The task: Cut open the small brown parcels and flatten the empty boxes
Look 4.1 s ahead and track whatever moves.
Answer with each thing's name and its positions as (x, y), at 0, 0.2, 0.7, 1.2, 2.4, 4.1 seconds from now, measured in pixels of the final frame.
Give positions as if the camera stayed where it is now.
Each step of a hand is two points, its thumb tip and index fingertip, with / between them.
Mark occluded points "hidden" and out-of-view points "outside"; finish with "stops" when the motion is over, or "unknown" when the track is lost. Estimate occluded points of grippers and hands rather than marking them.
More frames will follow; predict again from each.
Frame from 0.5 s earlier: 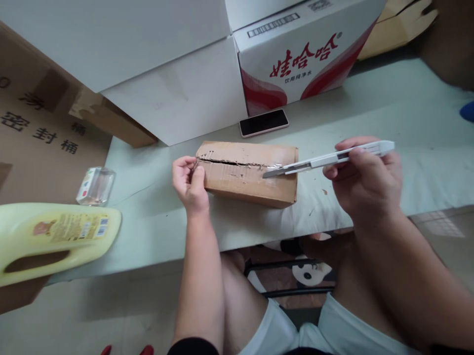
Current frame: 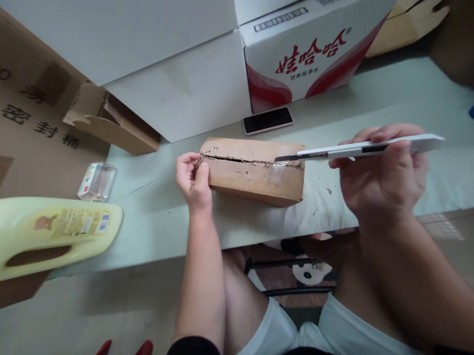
small brown cardboard box: (253, 171) (253, 170) (251, 171) (252, 172) (243, 190) (247, 184)
white utility knife: (363, 149) (359, 153) (360, 153) (353, 157) (324, 149) (319, 140)
left hand: (204, 163)/(198, 158) (203, 164)/(198, 158) (205, 163)/(198, 158) (205, 163)/(198, 158) (173, 174)/(170, 177) (179, 156)/(184, 149)
right hand: (400, 139)/(376, 142) (397, 147)/(369, 150) (391, 145)/(366, 155) (366, 148)/(342, 154) (310, 162)/(314, 152) (291, 212)/(286, 204)

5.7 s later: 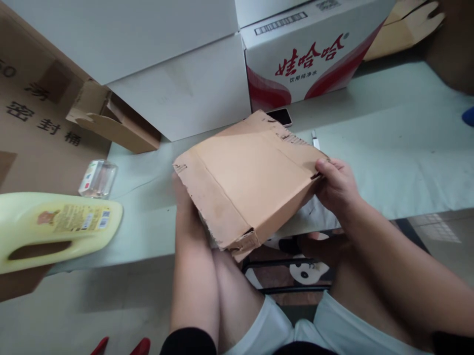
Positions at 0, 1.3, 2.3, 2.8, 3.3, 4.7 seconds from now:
small brown cardboard box: (248, 182) outside (397, 35) (401, 27) stops
small brown cardboard box: (115, 119) (115, 119) (115, 119) (115, 119) (115, 119) (246, 174)
left hand: (185, 159)/(196, 162) (169, 168)/(180, 168) (148, 180)/(158, 182) (161, 163)/(175, 160) (140, 176)/(153, 175) (134, 176)/(150, 177)
right hand: (311, 160)/(308, 171) outside (367, 138)/(369, 138) (363, 85)/(364, 76) (324, 109)/(330, 111) (250, 185)/(249, 175)

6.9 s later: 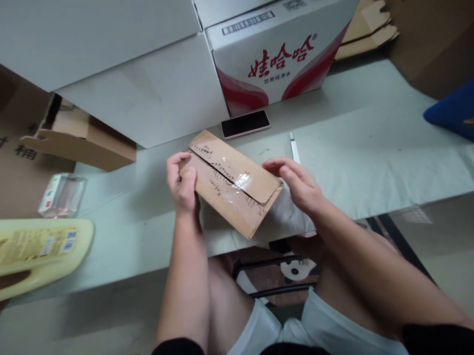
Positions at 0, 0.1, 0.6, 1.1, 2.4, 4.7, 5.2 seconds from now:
white utility knife: (295, 150) (295, 150) (290, 154) hidden (276, 159) (279, 181) (279, 181)
small brown cardboard box: (231, 183) (231, 184) (232, 183) (234, 181) hidden (203, 165) (263, 149)
right hand: (276, 166)/(265, 169) (281, 162)/(277, 162) (292, 165)/(281, 154) unknown

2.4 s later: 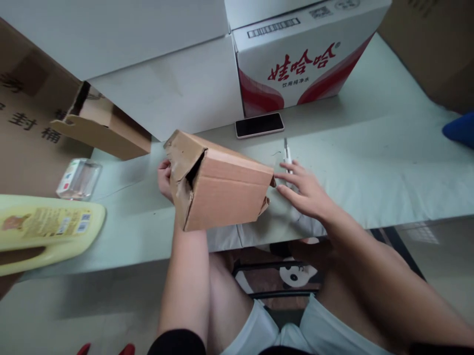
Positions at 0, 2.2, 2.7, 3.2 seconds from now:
white utility knife: (288, 161) (292, 182) stops
small brown cardboard box: hidden (220, 159) (281, 149) (463, 41)
right hand: (275, 187)/(270, 177) (293, 165)/(304, 150) (332, 193)/(336, 197) (454, 89)/(429, 105)

